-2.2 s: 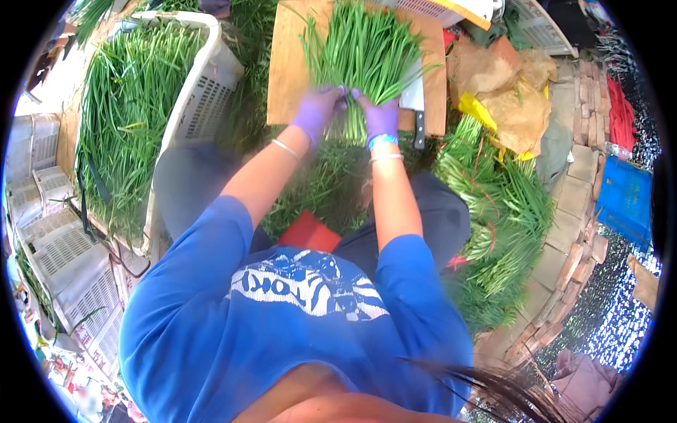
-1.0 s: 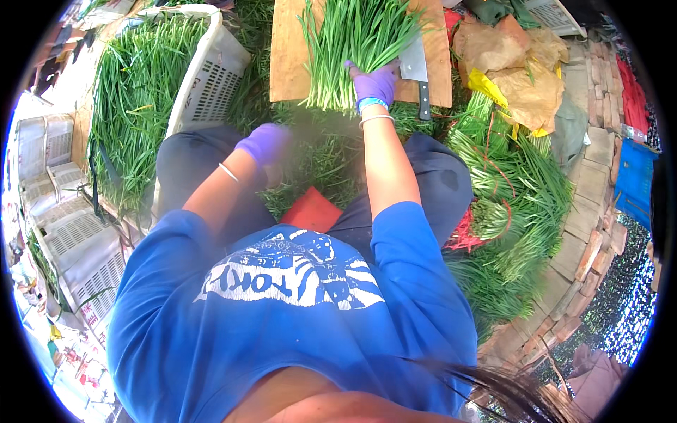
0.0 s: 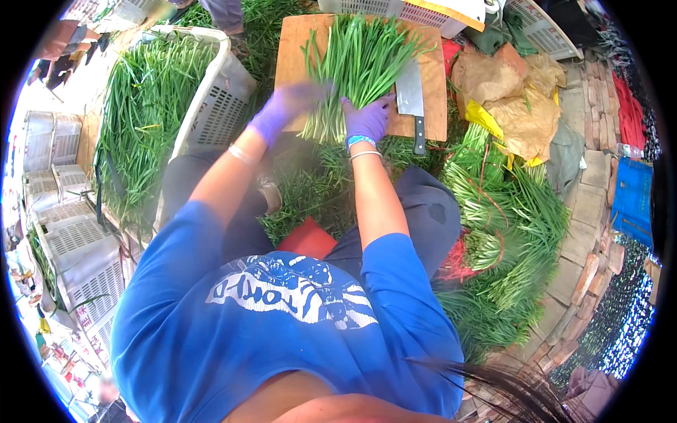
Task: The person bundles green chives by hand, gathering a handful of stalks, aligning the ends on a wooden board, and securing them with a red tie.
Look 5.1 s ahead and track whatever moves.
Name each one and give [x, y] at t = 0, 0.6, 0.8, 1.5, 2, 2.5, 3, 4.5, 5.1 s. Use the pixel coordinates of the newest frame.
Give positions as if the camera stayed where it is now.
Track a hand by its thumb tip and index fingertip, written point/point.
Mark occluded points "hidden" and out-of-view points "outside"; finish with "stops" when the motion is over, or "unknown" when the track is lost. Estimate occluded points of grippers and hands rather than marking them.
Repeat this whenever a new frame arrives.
bundle of green chives: [352, 72] [351, 79] [345, 87] [357, 92] [358, 94] [351, 88] [353, 82] [357, 90] [357, 90]
left hand: [320, 103]/[322, 95] [300, 37]/[305, 30] [234, 81]/[252, 77] [357, 97]/[328, 78] [361, 106]/[342, 84] [309, 95]/[337, 84] [352, 99]/[334, 49] [293, 251]/[304, 233] [307, 199]/[306, 170]
right hand: [347, 103]/[400, 100] [344, 104]/[396, 99] [345, 102]/[395, 96] [388, 77]/[382, 87] [382, 89]/[370, 98] [370, 84]/[377, 103] [351, 89]/[354, 99] [466, 228]/[476, 219] [480, 210]/[489, 205]

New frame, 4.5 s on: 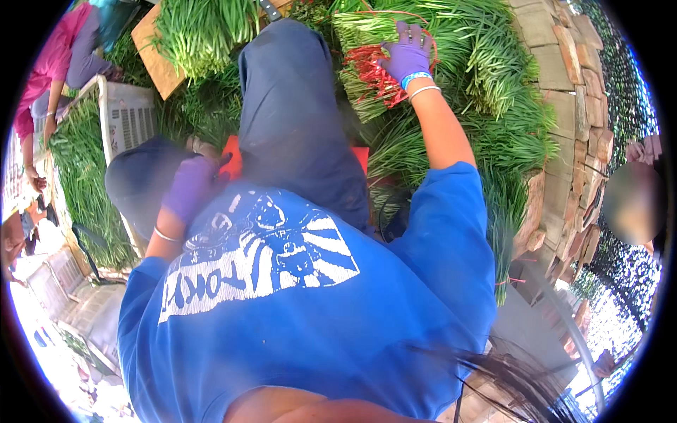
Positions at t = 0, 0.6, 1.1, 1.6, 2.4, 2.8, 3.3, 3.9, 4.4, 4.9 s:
bundle of green chives: [206, 26] [206, 26] [206, 26] [206, 26] [206, 26] [205, 35] [204, 44] [190, 38] [168, 26] [172, 28]
red tie: hidden hidden hidden [231, 152] [155, 112] hidden hidden hidden hidden [179, 55]
left hand: [224, 177]/[225, 156] [163, 108]/[161, 95] [142, 42]/[143, 38] [219, 143]/[228, 140] [158, 106]/[160, 101] [179, 66]/[180, 64] [170, 73]/[179, 65] [171, 74]/[172, 75] [178, 55]/[177, 59] [184, 56]/[184, 58]
right hand: [384, 56]/[389, 43] [402, 44]/[409, 36] [359, 12]/[356, 4] [214, 98]/[210, 102] [253, 89]/[253, 95] [283, 59]/[284, 61] [222, 48]/[226, 47] [238, 18]/[241, 20] [172, 54]/[181, 52] [182, 55]/[185, 57]

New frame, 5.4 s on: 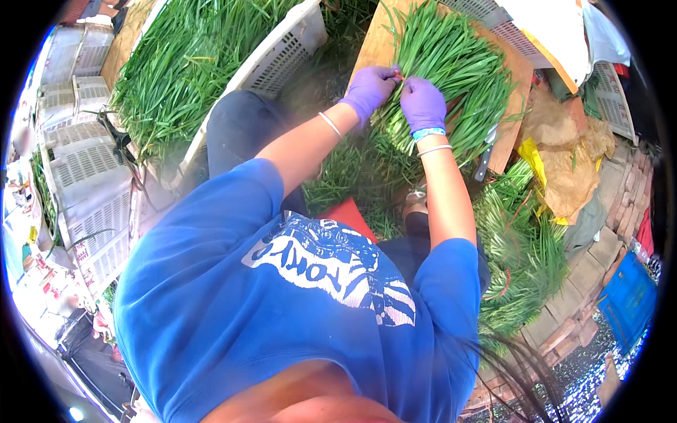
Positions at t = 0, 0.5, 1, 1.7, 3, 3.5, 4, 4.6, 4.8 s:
left hand: [400, 82]/[396, 75] [400, 79]/[401, 73] [395, 81]/[398, 73] [396, 81]/[401, 77] [400, 83]/[402, 76] [398, 76]/[385, 51] [397, 74]/[376, 46] stops
right hand: [408, 84]/[409, 86] [410, 83]/[411, 85] [405, 83]/[407, 85] [403, 88]/[404, 87] [406, 86]/[407, 87] [404, 83]/[407, 85] [401, 82]/[403, 84] [396, 79]/[398, 80] [396, 77]/[397, 80]

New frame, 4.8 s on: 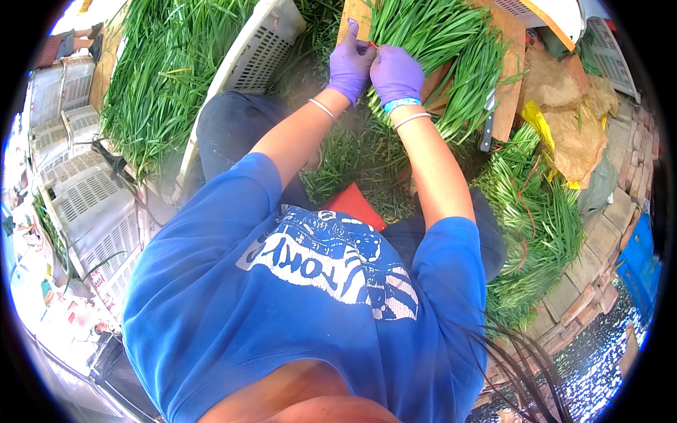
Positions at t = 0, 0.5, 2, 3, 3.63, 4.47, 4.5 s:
bundle of green chives: [413, 37] [413, 36] [410, 41] [414, 37] [418, 42] [393, 92] [393, 93]
red tie: [373, 45] [375, 46] [379, 55] [383, 54] [399, 53] [380, 131] [381, 134]
left hand: [375, 50]/[353, 26] [377, 51]/[360, 24] [374, 53]/[381, 51] [386, 61]/[388, 58] [397, 43]/[396, 40] [375, 95]/[383, 98] [379, 102]/[383, 102]
right hand: [379, 53]/[382, 56] [380, 55]/[382, 58] [388, 60]/[385, 58] [390, 60]/[391, 56] [384, 55]/[444, 60] [418, 111]/[393, 112] [415, 115]/[390, 117]

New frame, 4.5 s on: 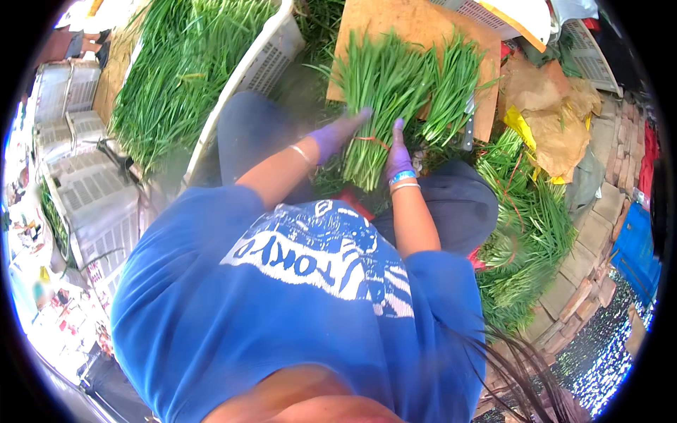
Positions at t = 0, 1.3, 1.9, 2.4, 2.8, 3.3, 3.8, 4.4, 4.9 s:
bundle of green chives: [381, 100] [426, 11] [387, 45] [390, 49] [391, 54] [391, 54] [395, 39] [386, 44] [393, 42]
red tie: [371, 141] [380, 78] [382, 75] [388, 76] [384, 75] [384, 75] [385, 68] [375, 67] [382, 68]
left hand: [369, 111]/[372, 113] [411, 43]/[403, 13] [380, 93]/[369, 97] [381, 124]/[377, 135] [380, 234]/[386, 222] [353, 81]/[347, 84] [372, 69]/[370, 66] [386, 97]/[345, 53] [384, 98]/[348, 51]
right hand: [402, 122]/[380, 127] [413, 34]/[419, 23] [404, 72]/[421, 70] [389, 91]/[425, 77] [426, 188]/[407, 167] [415, 86]/[444, 80] [370, 92]/[423, 69] [393, 94]/[398, 79] [423, 62]/[433, 55]

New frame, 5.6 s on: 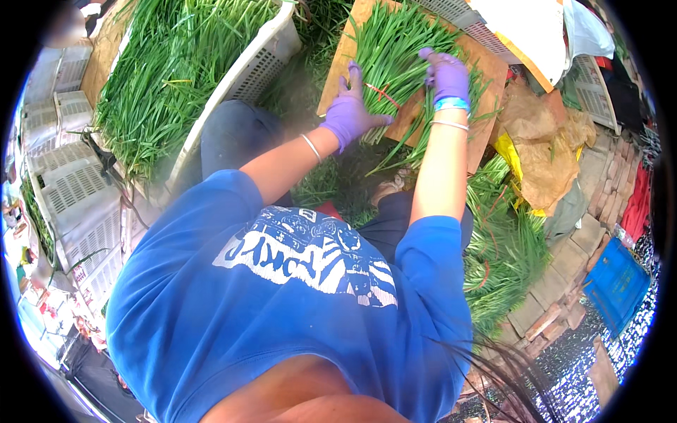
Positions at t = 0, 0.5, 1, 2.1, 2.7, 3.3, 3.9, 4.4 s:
bundle of green chives: [394, 63] [397, 59] [397, 65] [397, 64] [399, 62] [388, 72] [385, 46] [414, 65]
red tie: [383, 94] [390, 99] [391, 100] [389, 100] [389, 99] [377, 90] [363, 63] hidden
left hand: [389, 122]/[352, 64] [398, 116]/[375, 54] [396, 112]/[376, 57] [389, 108]/[375, 57] [388, 107]/[375, 55] [350, 64]/[328, 58] [382, 92]/[359, 60] [378, 102]/[380, 60]
right hand: [425, 51]/[429, 60] [435, 69]/[433, 81] [440, 92]/[433, 94] [407, 103]/[410, 107] [404, 96]/[406, 106] [420, 98]/[409, 104] [392, 66]/[392, 69] [385, 104]/[396, 88]

